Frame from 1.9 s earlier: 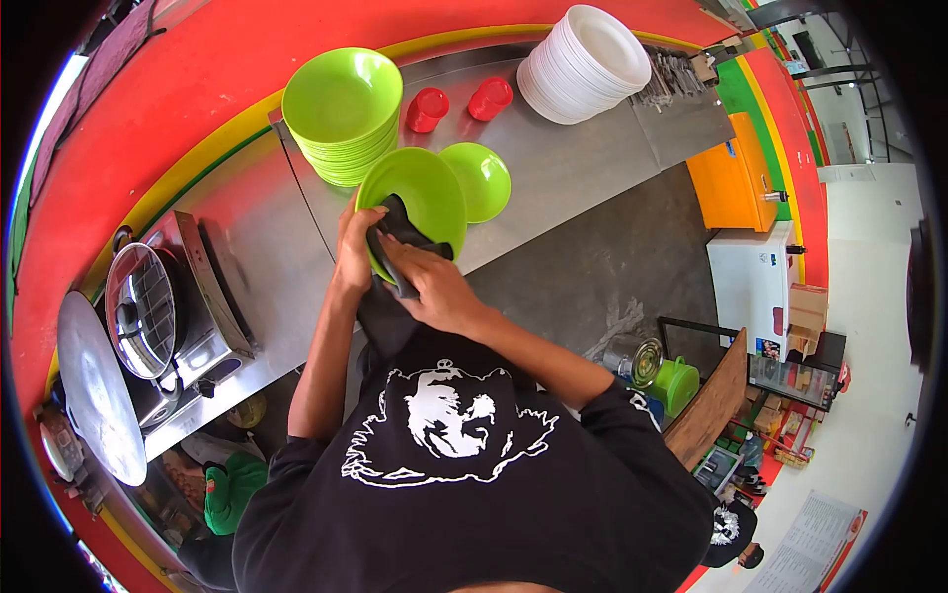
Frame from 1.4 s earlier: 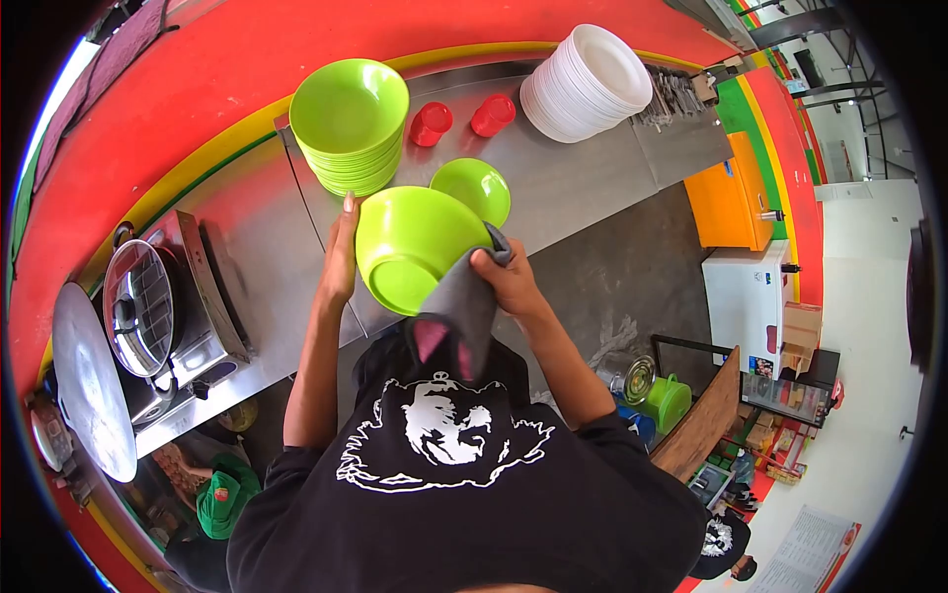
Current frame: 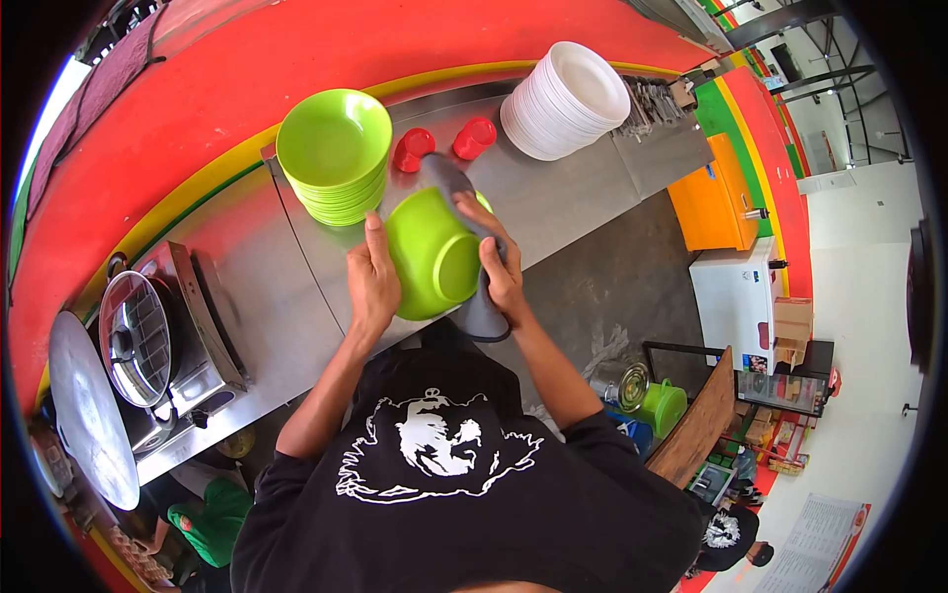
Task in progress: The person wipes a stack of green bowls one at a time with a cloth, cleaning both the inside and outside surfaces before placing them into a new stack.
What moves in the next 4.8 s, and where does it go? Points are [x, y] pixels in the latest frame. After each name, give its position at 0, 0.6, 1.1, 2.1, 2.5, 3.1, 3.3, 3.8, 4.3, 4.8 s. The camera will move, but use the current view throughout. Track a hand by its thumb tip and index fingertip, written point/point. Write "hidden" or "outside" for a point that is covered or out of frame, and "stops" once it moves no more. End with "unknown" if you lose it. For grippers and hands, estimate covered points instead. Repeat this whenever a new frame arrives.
dark grey cloth: [477, 274] [438, 315] [462, 235] [463, 281] [481, 335] [504, 272] [504, 252] [504, 242] [509, 237] [490, 186]
green plastic bowl: [434, 254] [436, 232] [424, 210] [453, 258] [456, 295] [461, 239] [462, 224] [465, 217] [466, 213] [458, 215]
left hand: [372, 215]/[392, 267] [370, 219]/[393, 262] [395, 211]/[410, 257] [434, 260]/[422, 289] [434, 284]/[417, 274] [427, 230]/[423, 204] [427, 218]/[422, 193] [429, 216]/[422, 193] [427, 216]/[413, 200] [378, 207]/[352, 195]
right hand: [485, 237]/[461, 206] [491, 265]/[469, 242] [423, 306]/[416, 272] [489, 206]/[459, 199] [498, 272]/[475, 260] [503, 232]/[511, 245] [498, 218]/[507, 228] [493, 213]/[501, 219] [502, 207]/[510, 212] [507, 158]/[503, 179]

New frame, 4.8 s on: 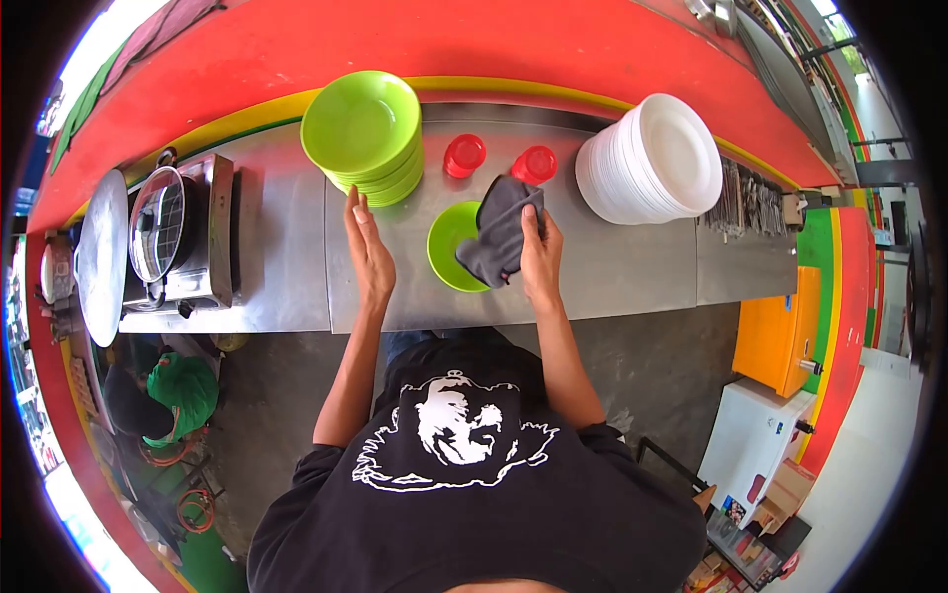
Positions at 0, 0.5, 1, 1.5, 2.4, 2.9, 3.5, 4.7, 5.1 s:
dark grey cloth: [499, 230] [427, 144] [421, 98] [424, 98] [474, 306] [396, 281] [370, 300] [389, 297] [415, 296]
green plastic bowl: [360, 122] [360, 122] [363, 122] [362, 122] [401, 280] [377, 285] [378, 265] [387, 257] [381, 294]
left hand: [358, 210]/[352, 187] [276, 143]/[282, 122] [299, 117]/[305, 104] [299, 115]/[304, 100] [337, 253]/[367, 235] [334, 266]/[367, 247] [322, 244]/[355, 250] [340, 268]/[361, 251] [346, 290]/[366, 265]
right hand: [530, 205]/[520, 227] [442, 110]/[434, 116] [418, 101]/[419, 91] [420, 103]/[429, 88] [474, 326]/[469, 308] [362, 323]/[382, 288] [318, 352]/[341, 309] [339, 345]/[345, 316] [370, 366]/[388, 308]

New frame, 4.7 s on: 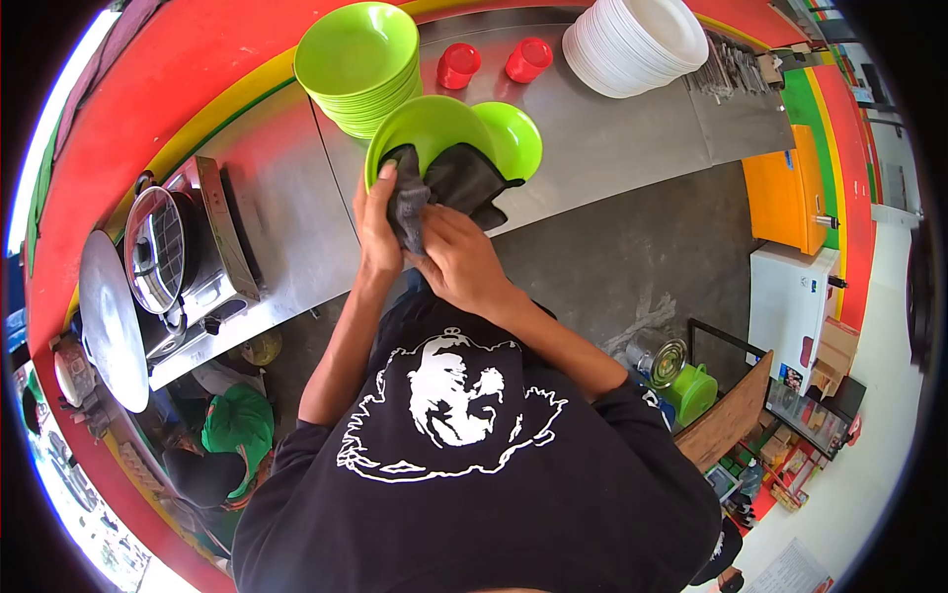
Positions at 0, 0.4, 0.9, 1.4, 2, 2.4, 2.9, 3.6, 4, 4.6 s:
dark grey cloth: [449, 185] [476, 177] [480, 194] [482, 174] [485, 181] [486, 201] [503, 177] [505, 191] [517, 159] [518, 169]
green plastic bowl: [428, 156] [447, 184] [454, 168] [459, 175] [460, 188] [479, 176] [490, 151] [495, 165] [513, 170] [478, 173]
left hand: [386, 173]/[401, 155] [411, 176]/[419, 153] [401, 186]/[415, 167] [452, 195]/[433, 159] [440, 192]/[450, 167] [452, 169]/[458, 161] [478, 175]/[450, 141] [464, 154]/[470, 145] [468, 166]/[472, 143] [409, 140]/[449, 134]
right hand: [407, 258]/[407, 222] [450, 268]/[450, 200] [450, 294]/[436, 228] [463, 250]/[445, 203] [464, 276]/[454, 205] [460, 282]/[451, 237] [475, 249]/[467, 213] [480, 293]/[462, 211] [500, 235]/[467, 161] [509, 237]/[499, 215]

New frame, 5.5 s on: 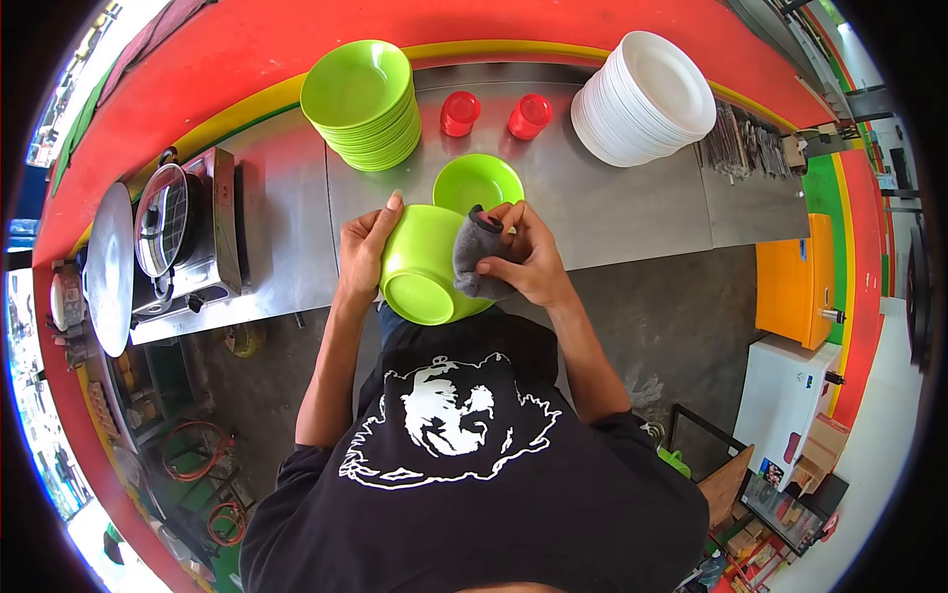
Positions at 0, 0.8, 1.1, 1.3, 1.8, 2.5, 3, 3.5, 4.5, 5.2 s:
dark grey cloth: [480, 249] [489, 254] [485, 258] [467, 262] [459, 237] [458, 263] [440, 251] [477, 267] [486, 306] [472, 326]
green plastic bowl: [432, 264] [429, 227] [426, 237] [419, 276] [400, 254] [401, 282] [406, 293] [413, 253] [441, 262] [444, 279]
left hand: [395, 198]/[410, 229] [345, 199]/[383, 205] [354, 200]/[388, 221] [381, 213]/[400, 244] [335, 219]/[377, 227] [339, 239]/[374, 246] [371, 244]/[381, 276] [351, 247]/[382, 246] [357, 247]/[392, 270] [401, 286]/[400, 274]
right hand: [478, 263]/[496, 239] [507, 229]/[490, 224] [497, 217]/[475, 224] [451, 228]/[451, 236] [456, 213]/[460, 212] [441, 223]/[432, 226] [421, 237]/[434, 227] [484, 213]/[462, 211] [521, 243]/[488, 228] [499, 267]/[474, 256]

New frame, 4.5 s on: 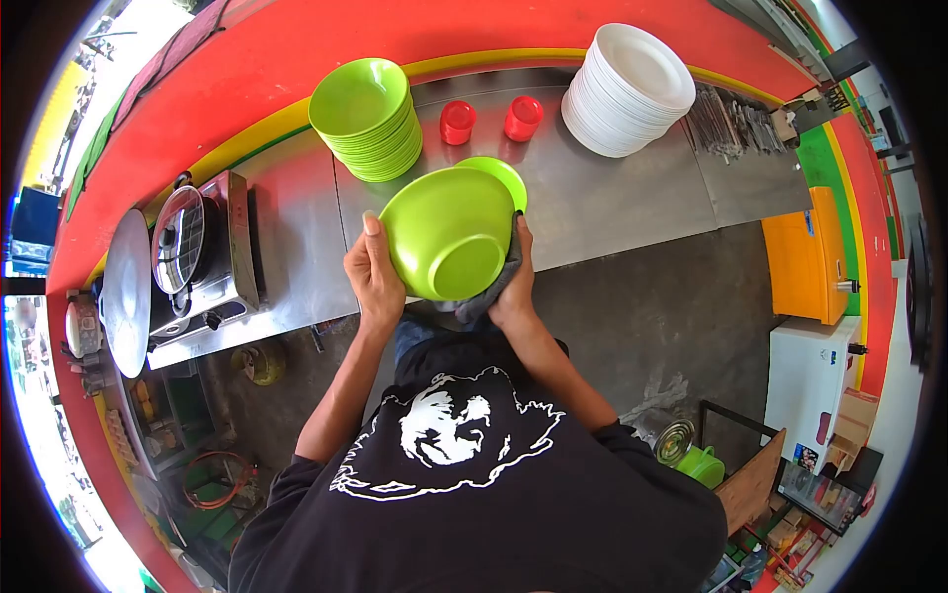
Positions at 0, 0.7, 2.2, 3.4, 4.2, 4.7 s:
dark grey cloth: [496, 285] [485, 306] [493, 258] [393, 166] [395, 148] [422, 250]
green plastic bowl: [447, 234] [449, 255] [477, 183] [434, 176] stops
green plastic bowl: [358, 98] [358, 98] [358, 98] [358, 98] [358, 94] [384, 184]
left hand: [368, 222]/[403, 246] [412, 265]/[411, 256] [448, 190]/[442, 165] [296, 142]/[303, 132] [305, 108]/[302, 95] [321, 182]/[339, 168]
right hand: [523, 220]/[491, 211] [505, 245]/[481, 239] [514, 214]/[529, 200] [402, 107]/[414, 107] [393, 97]/[411, 84] [436, 201]/[447, 187]

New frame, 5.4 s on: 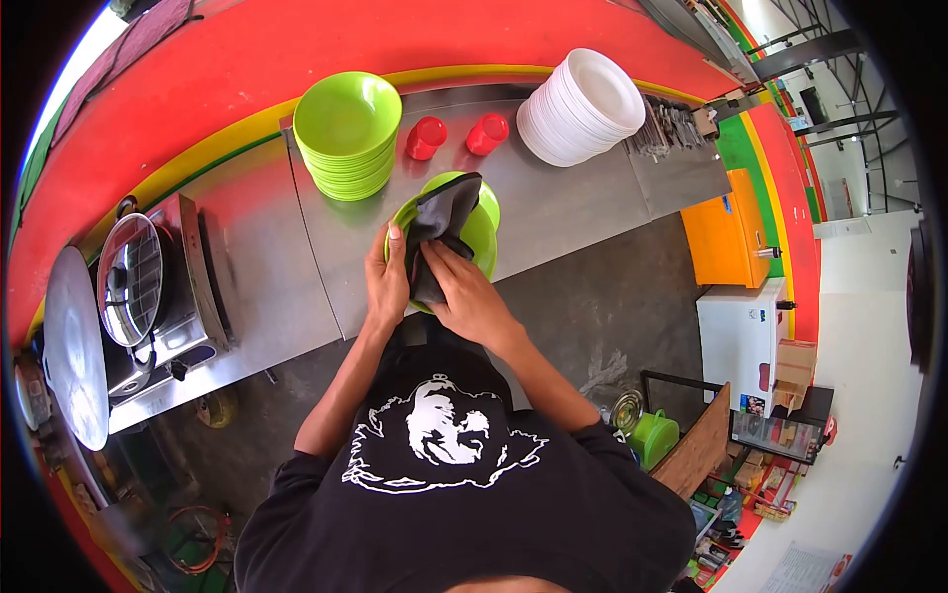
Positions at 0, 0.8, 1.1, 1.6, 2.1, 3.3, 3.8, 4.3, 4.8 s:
dark grey cloth: [440, 222] [452, 266] [438, 274] [442, 274] [434, 270] [433, 274] [425, 270] [417, 263] [421, 247]
green plastic bowl: [444, 242] [456, 247] [456, 261] [442, 241] [433, 257] [426, 262] [415, 258] [398, 251] [429, 247]
left hand: [394, 225]/[406, 213] [411, 234]/[420, 222] [419, 227]/[431, 227] [421, 255]/[421, 206] [414, 262]/[417, 208] [401, 265]/[407, 241] [389, 260]/[392, 229] [369, 248]/[379, 233] [384, 241]/[400, 230]
right hand: [427, 299]/[425, 247] [426, 331]/[444, 277] [418, 333]/[424, 285] [428, 319]/[430, 290] [442, 322]/[430, 287] [443, 325]/[431, 294] [435, 314]/[421, 289] [432, 317]/[410, 279] [388, 304]/[398, 243]

